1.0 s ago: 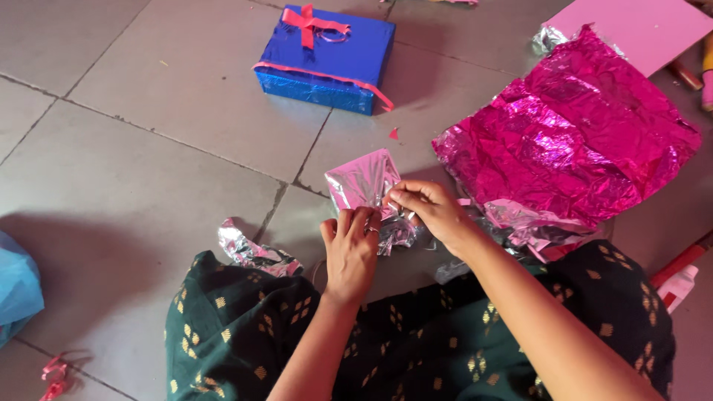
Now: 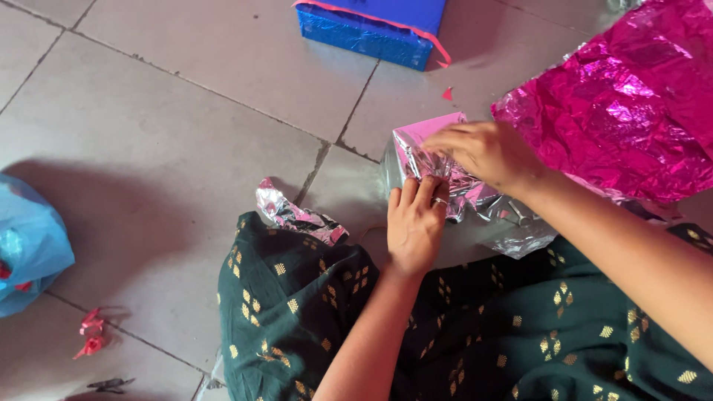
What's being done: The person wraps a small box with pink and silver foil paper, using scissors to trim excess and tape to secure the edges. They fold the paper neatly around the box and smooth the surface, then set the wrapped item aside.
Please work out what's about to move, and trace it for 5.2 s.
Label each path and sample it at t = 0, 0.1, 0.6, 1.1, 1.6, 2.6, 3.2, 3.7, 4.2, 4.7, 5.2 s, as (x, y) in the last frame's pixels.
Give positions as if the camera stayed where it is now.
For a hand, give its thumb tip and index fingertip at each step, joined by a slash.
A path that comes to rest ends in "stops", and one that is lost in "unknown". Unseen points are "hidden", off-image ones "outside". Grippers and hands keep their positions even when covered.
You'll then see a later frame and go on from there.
strip of clear tape: hidden hidden (452, 150) (451, 156) (450, 151) (457, 146) (447, 166) hidden hidden hidden hidden
left hand: (441, 207)/(444, 184) (441, 208)/(443, 185) (441, 206)/(445, 185) (443, 208)/(445, 189) (443, 207)/(443, 188) (446, 205)/(448, 188) (446, 204)/(449, 186) (446, 204)/(449, 185) (442, 203)/(446, 178) (438, 198)/(438, 166) (432, 205)/(447, 173)
right hand: (444, 147)/(428, 142) (446, 151)/(429, 147) (463, 122)/(456, 139) (462, 124)/(455, 140) (475, 135)/(465, 157) (464, 114)/(455, 117) (459, 140)/(450, 144) (457, 162)/(453, 163) (467, 171)/(458, 167) (467, 181)/(457, 173) (470, 208)/(466, 196)

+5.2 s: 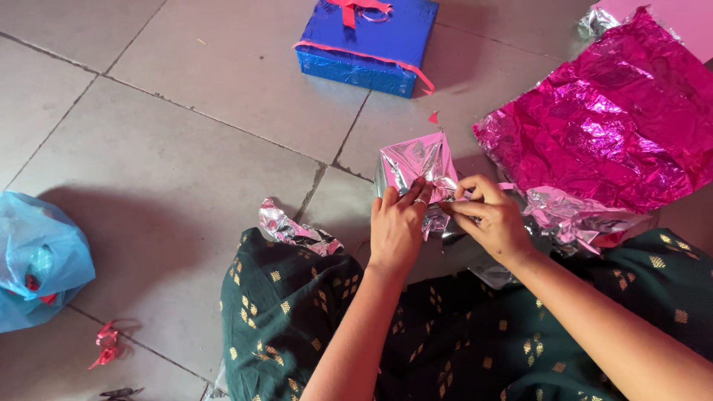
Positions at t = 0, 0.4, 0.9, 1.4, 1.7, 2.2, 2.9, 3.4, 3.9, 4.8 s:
small box wrapped in silver foil: (417, 175) (423, 176) (425, 176) (433, 174) (440, 174) stops
crumpled silver foil sheet: (560, 223) (560, 223) (560, 223) (560, 223) (560, 223) (556, 235) (576, 178) (595, 132) (642, 145) (526, 218)
left hand: (414, 213)/(427, 183) (419, 213)/(434, 188) (423, 210)/(433, 187) (424, 220)/(437, 195) (425, 206)/(426, 172) (451, 239)/(461, 220) (573, 229)/(527, 179) (541, 115)/(539, 108) (546, 75)/(538, 56) (500, 193)/(486, 193)
right hand: (450, 215)/(444, 203) (448, 213)/(448, 201) (462, 212)/(470, 205) (459, 200)/(452, 181) (467, 211)/(472, 169) (567, 231)/(552, 194) (638, 152)/(606, 144) (615, 166)/(627, 128) outside (584, 236)/(562, 227)

